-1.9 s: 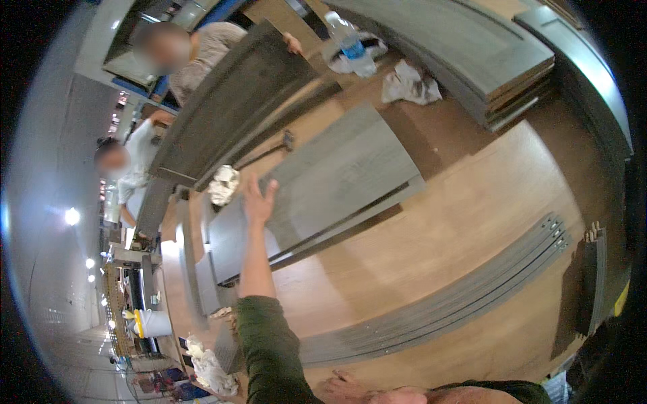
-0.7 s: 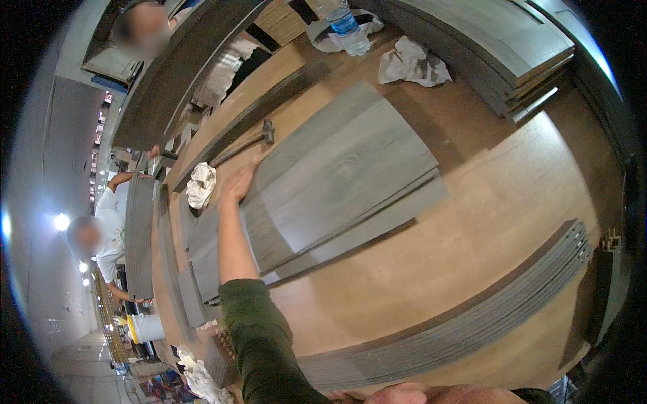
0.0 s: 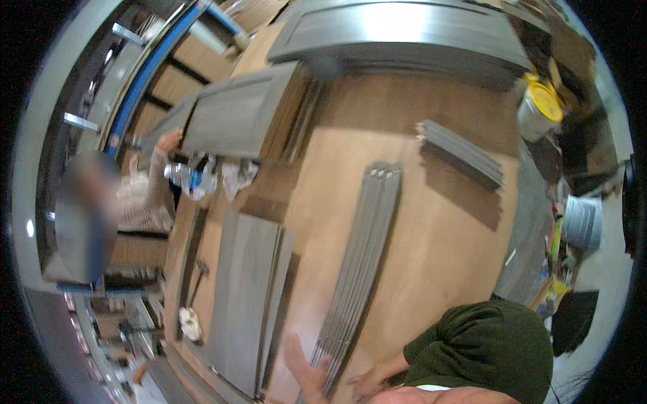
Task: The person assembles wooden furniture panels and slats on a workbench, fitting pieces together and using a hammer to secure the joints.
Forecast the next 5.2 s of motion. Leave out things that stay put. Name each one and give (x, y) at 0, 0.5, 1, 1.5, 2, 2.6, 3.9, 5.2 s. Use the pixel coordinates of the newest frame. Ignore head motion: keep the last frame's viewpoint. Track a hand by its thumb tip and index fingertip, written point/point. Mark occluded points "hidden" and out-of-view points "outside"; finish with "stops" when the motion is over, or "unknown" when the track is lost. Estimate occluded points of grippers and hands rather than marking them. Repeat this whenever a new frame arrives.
short gray rail with dowels: hidden (465, 153) (483, 159) (416, 315) (342, 373) (353, 251) (373, 270) (368, 284)
long gray grooved slat: hidden hidden hidden hidden (363, 309) (371, 338) (360, 353) (380, 381)
left hand: (332, 353)/(293, 333) (345, 341)/(309, 340) (344, 338)/(313, 337) (427, 327)/(397, 315) (350, 378)/(337, 364) (381, 261)/(358, 251) (390, 277)/(376, 271) (368, 307)/(347, 299)
right hand: (367, 402)/(356, 396) (483, 197)/(491, 189) (497, 188)/(505, 184) (404, 247)/(398, 216) (402, 203)/(399, 168) (413, 253)/(403, 228) (406, 260)/(396, 250) (447, 228)/(449, 223)

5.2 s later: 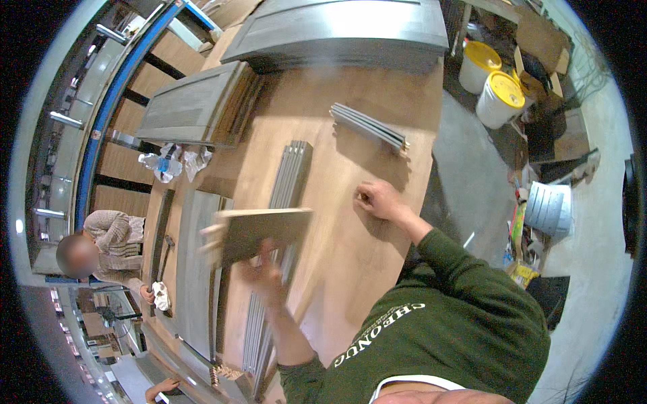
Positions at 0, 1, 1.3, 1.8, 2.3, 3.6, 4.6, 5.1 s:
large gray wood-grain panel: (195, 268) (195, 268) (195, 268) (196, 275) (196, 273) (182, 278) (277, 275) (277, 272)
short gray rail with dowels: (261, 232) (321, 224) (356, 198) (342, 195) (317, 201) (332, 192) (331, 162) (329, 158)
long gray grooved slat: (275, 318) (298, 287) (299, 305) (305, 299) (304, 273) (303, 290) (311, 264) (303, 284)
left hand: (263, 251)/(244, 242) (321, 216)/(311, 208) (341, 222)/(336, 207) (227, 285)/(208, 284) (224, 292)/(211, 289) (189, 282)/(188, 286) (247, 337)/(233, 324) (237, 334)/(229, 320)
right hand: (357, 200)/(359, 195) (347, 197)/(349, 180) (350, 223)/(353, 193) (333, 224)/(343, 191) (320, 230)/(325, 198) (328, 228)/(333, 196) (324, 176)/(319, 131) (316, 170)/(316, 134)

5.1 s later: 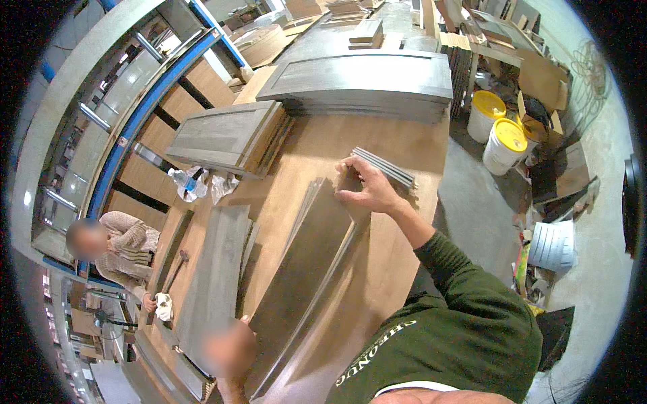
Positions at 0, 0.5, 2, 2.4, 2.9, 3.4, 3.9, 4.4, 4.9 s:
large gray wood-grain panel: (298, 278) (305, 275) (286, 313) (280, 333) (293, 331) (288, 330) (348, 302) (339, 307) (343, 300)
short gray rail with dowels: (351, 188) (347, 185) (361, 188) (360, 177) (374, 158) (370, 160) (396, 154) (381, 166) (385, 164)
long gray grooved slat: (317, 298) (315, 297) (312, 312) (304, 333) (315, 328) (331, 298) hidden hidden hidden
left hand: (247, 337)/(244, 320) (254, 332)/(253, 328) (256, 386)/(239, 387) (261, 385)/(256, 384) (272, 388)/(271, 390) (263, 394)/(258, 387) (264, 394)/(252, 389) (263, 351)/(237, 338) (264, 351)/(254, 343)
right hand: (340, 197)/(342, 167) (324, 181)/(342, 165) (345, 160)/(351, 153) (338, 152)/(344, 145) (357, 133)/(359, 126) (357, 129)/(356, 123) (381, 123)/(378, 114) (371, 136)/(369, 128) (373, 133)/(371, 126)

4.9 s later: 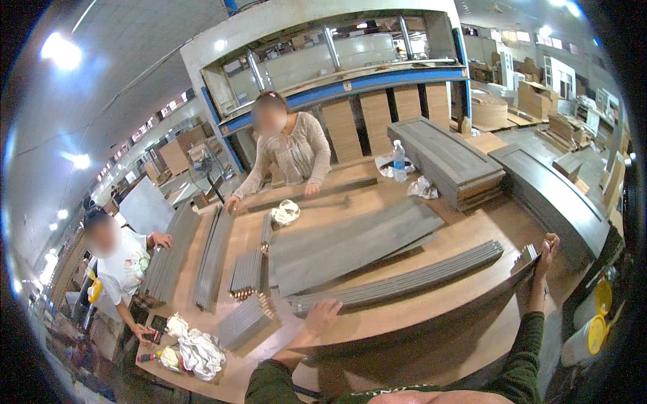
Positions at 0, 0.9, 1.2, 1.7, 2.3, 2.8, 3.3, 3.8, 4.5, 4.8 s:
large gray wood-grain panel: (430, 338) (425, 329) (430, 327) (423, 324) (419, 327) (419, 327) (403, 324) (407, 332) (401, 321) (382, 331)
short gray rail with dowels: (536, 271) (548, 257) (544, 253) (541, 251) (539, 254) (538, 256) (541, 255) (556, 245) (541, 247) (501, 276)
long gray grooved slat: hidden hidden (434, 338) (428, 339) (423, 340) (423, 340) (407, 338) (410, 344) (407, 339) (386, 347)
short gray rail with dowels: hidden hidden (252, 326) (267, 327) (275, 337) (274, 336) (282, 340) (276, 344) (279, 341) (282, 339)
left hand: (337, 317)/(339, 304) (290, 315)/(285, 303) (255, 334)/(251, 332) (275, 338)/(258, 319) (295, 340)/(272, 326) (299, 338)/(269, 321) (305, 344)/(281, 329) (297, 347)/(275, 335) (304, 342)/(277, 326) (308, 336)/(283, 328)
right hand: (546, 243)/(548, 238) (556, 232)/(556, 228) (553, 229)/(552, 224) (548, 225)/(550, 220) (549, 228)/(552, 222) (549, 229)/(550, 224) (553, 230)/(555, 222) (567, 216)/(565, 209) (553, 218)/(557, 210) (376, 275)/(375, 247)

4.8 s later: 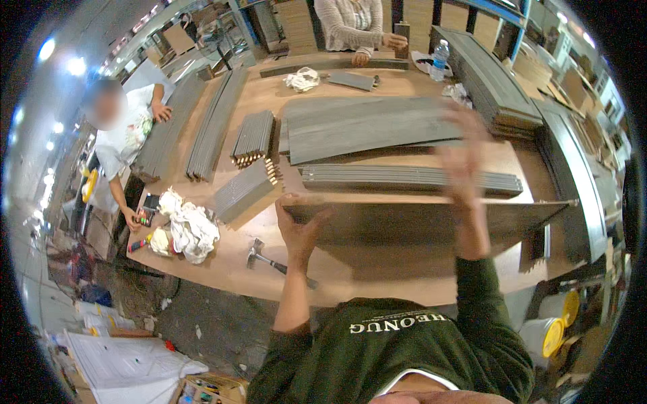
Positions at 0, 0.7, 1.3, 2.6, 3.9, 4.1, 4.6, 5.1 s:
large gray wood-grain panel: (414, 222) (430, 224) (442, 257) (496, 240) (474, 190) (475, 189) (481, 195) (479, 196)
short gray rail with dowels: (548, 213) (543, 207) (564, 242) (575, 236) (547, 208) (547, 207) (548, 212) (552, 218)
long gray grooved slat: (414, 243) (441, 240) (437, 276) hidden (471, 222) (474, 221) (479, 225) (469, 220)
short gray rail with dowels: (297, 211) (307, 246) (317, 276) hidden hidden hidden hidden hidden
long gray grooved slat: hidden hidden (424, 187) (447, 196) (492, 142) (494, 144) (499, 157) (488, 174)
left hand: (330, 210)/(300, 198) (331, 221)/(309, 202) (339, 184)/(336, 181) (363, 206)/(364, 191) (349, 147)/(371, 112) (358, 153)/(379, 114) (352, 162)/(390, 120) (334, 175)/(352, 137)
right hand: (438, 151)/(443, 120) (276, 231)/(275, 203) (475, 264)/(470, 251) (457, 248)/(459, 243) (436, 179)/(443, 170) (440, 180)/(442, 172) (429, 189)/(443, 161) unknown

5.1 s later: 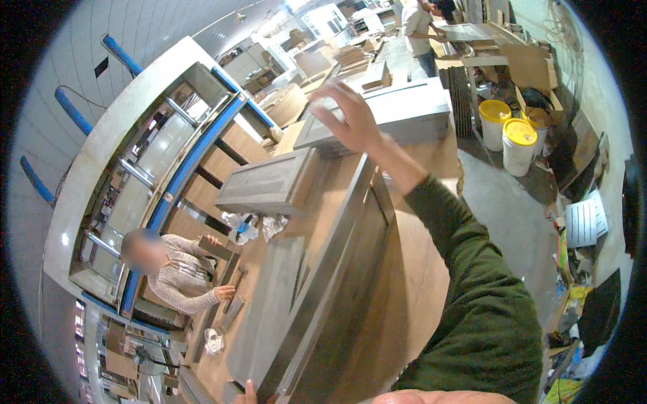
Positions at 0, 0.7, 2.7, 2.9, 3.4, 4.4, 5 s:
large gray wood-grain panel: (339, 288) (334, 309) (302, 357) (308, 360) (304, 347) (309, 342) (314, 331)
short gray rail with dowels: (383, 197) (371, 201) (332, 260) (339, 241) (345, 229) (348, 221) (356, 210)
long gray grooved slat: (357, 303) (353, 316) (330, 365) (330, 364) (333, 347) (335, 342) (342, 329)
long gray grooved slat: (321, 273) (309, 281) (268, 347) (279, 337) (276, 336) (283, 330) (291, 323)
left hand: (272, 401)/(249, 382) (266, 399)/(247, 377) outside outside outside outside outside
right hand: (315, 108)/(316, 96) (296, 151)/(298, 150) (276, 375)/(250, 368) (269, 399)/(248, 394) outside outside outside/(260, 403)

